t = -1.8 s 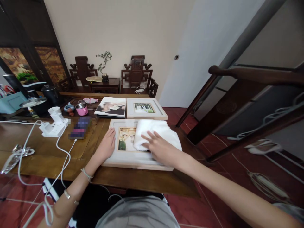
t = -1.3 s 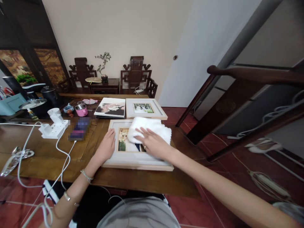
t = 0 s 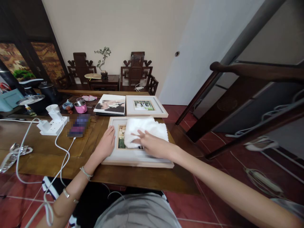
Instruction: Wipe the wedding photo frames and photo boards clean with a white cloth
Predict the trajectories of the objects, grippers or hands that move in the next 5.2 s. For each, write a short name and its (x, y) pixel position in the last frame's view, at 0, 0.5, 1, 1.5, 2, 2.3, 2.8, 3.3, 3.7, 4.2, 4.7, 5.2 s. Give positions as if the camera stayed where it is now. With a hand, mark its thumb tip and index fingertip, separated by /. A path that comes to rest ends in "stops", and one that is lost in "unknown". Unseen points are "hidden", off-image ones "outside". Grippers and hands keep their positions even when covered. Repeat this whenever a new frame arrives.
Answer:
white cloth: (145, 132) (143, 114) (147, 147) (144, 116) (139, 145) (133, 123) (145, 143) (151, 144) (155, 145) (141, 147) (175, 141) (143, 116)
left hand: (115, 136)/(117, 129) (115, 136)/(117, 129) (115, 136)/(117, 129) (115, 137)/(118, 129) (115, 136)/(118, 130) (117, 134)/(116, 126) (117, 133)/(118, 127) (114, 136)/(118, 129) (113, 136)/(118, 129) (111, 137)/(118, 129) stops
right hand: (148, 145)/(129, 143) (152, 125)/(133, 124) (160, 162)/(133, 164) (145, 127)/(131, 122) (148, 161)/(126, 162) (134, 135)/(120, 132) (151, 158)/(135, 163) unknown

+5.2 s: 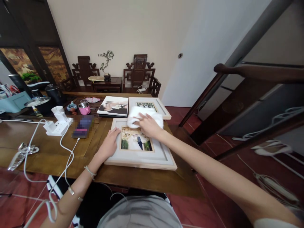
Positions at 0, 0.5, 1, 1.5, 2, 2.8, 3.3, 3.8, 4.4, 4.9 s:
white cloth: (145, 118) (152, 117) (176, 142) (154, 118) (160, 145) (151, 130) (149, 134) (147, 136) (148, 114) (146, 150)
right hand: (141, 128)/(133, 125) (151, 124)/(144, 127) (177, 152)/(162, 157) (155, 129)/(144, 126) (162, 160)/(146, 158) (149, 141)/(137, 137) (148, 146)/(134, 139) (150, 150)/(131, 146) (147, 127)/(135, 121) (151, 164)/(130, 163)

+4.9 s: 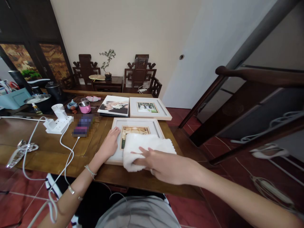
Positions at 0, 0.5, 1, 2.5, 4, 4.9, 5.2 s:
white cloth: (147, 150) (138, 119) (134, 141) (145, 148) (135, 116) (172, 155) (158, 127)
left hand: (114, 139)/(121, 131) (117, 136)/(122, 129) (119, 132)/(120, 126) (116, 137)/(121, 132) (117, 137)/(121, 129) (114, 139)/(121, 131) (114, 139)/(121, 131)
right hand: (152, 164)/(131, 163) (137, 132)/(126, 127) (138, 159)/(122, 156) (149, 163)/(134, 165) (137, 127)/(126, 124) (177, 170)/(156, 167) (156, 138)/(143, 130)

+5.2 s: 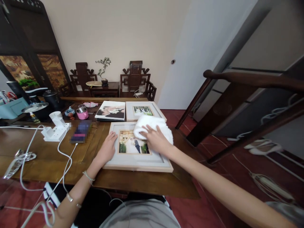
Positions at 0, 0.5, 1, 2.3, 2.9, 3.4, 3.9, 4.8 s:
white cloth: (153, 130) (153, 148) (145, 122) (138, 148) (154, 133) (132, 153) (165, 157) (127, 121)
left hand: (112, 144)/(119, 135) (113, 142)/(118, 137) (121, 138)/(121, 131) (118, 134)/(118, 128) (118, 136)/(118, 131) (116, 133)/(119, 130) (120, 137)/(121, 134) (121, 138)/(123, 135)
right hand: (152, 141)/(140, 133) (156, 161)/(140, 162) (144, 135)/(132, 129) (142, 163)/(127, 163) (152, 145)/(139, 143) (118, 170)/(114, 164) (163, 176)/(145, 168) (125, 131)/(117, 129)

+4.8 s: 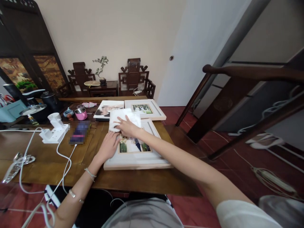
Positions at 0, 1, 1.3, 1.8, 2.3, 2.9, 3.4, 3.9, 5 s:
white cloth: (125, 120) (142, 121) (148, 121) (147, 154) (133, 126) (133, 130) (135, 145) (155, 127) (185, 147)
left hand: (120, 138)/(122, 135) (118, 138)/(120, 133) (118, 138)/(120, 134) (118, 137)/(120, 134) (118, 135)/(118, 128) (117, 135)/(118, 128) (117, 135)/(118, 129) (119, 137)/(122, 134) (107, 138)/(107, 137)

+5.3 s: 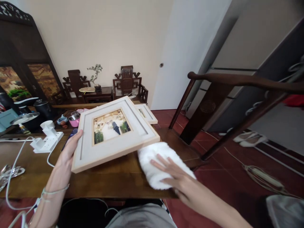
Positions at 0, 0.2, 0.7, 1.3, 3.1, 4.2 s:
white cloth: (162, 165) (163, 172) stops
wooden frame with golden-toned wedding photo: (112, 127) (120, 119) (147, 112) (156, 113) (140, 114) (133, 114)
wooden frame with green garden wedding photo: (143, 113) (140, 114) (133, 114) (128, 115) hidden (113, 149)
left hand: (86, 133)/(90, 131) (94, 123)/(100, 123) (121, 119)/(126, 121) (126, 119)/(126, 120) unknown
right hand: (175, 187)/(161, 189) (172, 151)/(157, 155) (178, 123)/(174, 116) (186, 125)/(181, 117) (160, 116)/(158, 113) (153, 115)/(153, 115)

